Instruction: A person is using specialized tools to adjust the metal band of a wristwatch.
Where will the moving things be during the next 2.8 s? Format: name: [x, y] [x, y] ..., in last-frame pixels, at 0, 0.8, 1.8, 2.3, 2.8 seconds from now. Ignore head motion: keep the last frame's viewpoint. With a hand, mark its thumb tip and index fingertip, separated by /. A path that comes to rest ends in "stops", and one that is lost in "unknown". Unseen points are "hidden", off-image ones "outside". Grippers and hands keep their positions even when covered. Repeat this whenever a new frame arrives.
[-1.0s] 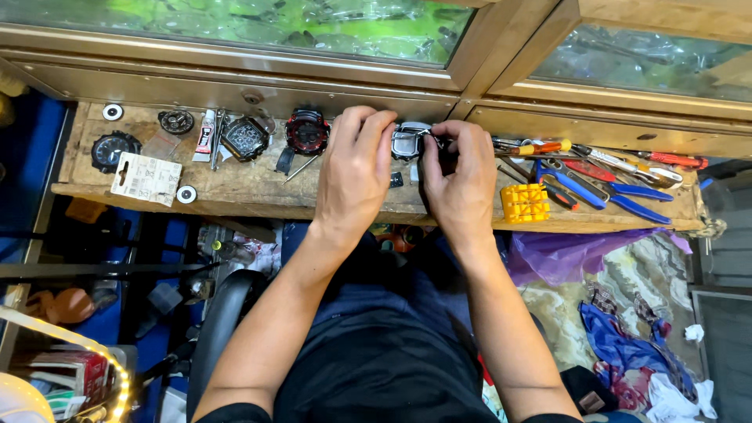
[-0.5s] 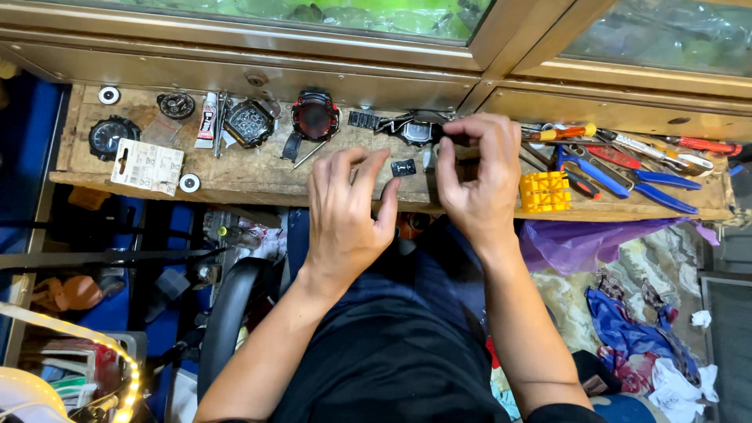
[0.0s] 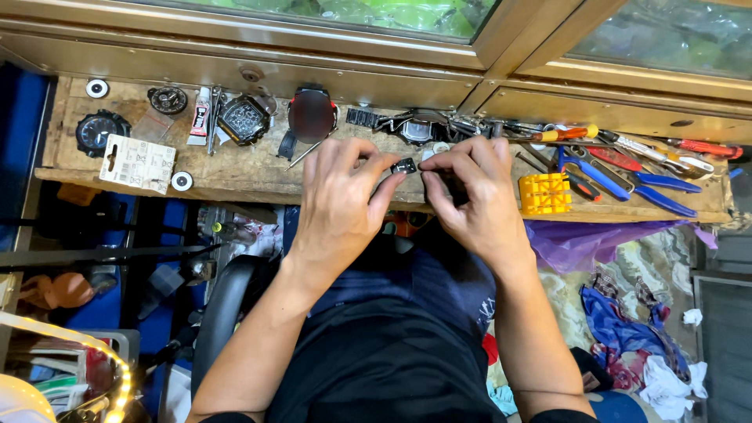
yellow plastic watch band holder block: [544, 194] [544, 194] [676, 163] stops
left hand: [404, 175]/[394, 161] [416, 183]/[413, 155] [404, 191]/[417, 156] [404, 189]/[412, 156] [401, 189]/[398, 160]
right hand: [425, 173]/[424, 163] [450, 186]/[447, 177] [661, 173]/[705, 156] [648, 170]/[673, 158] [483, 172]/[481, 158]

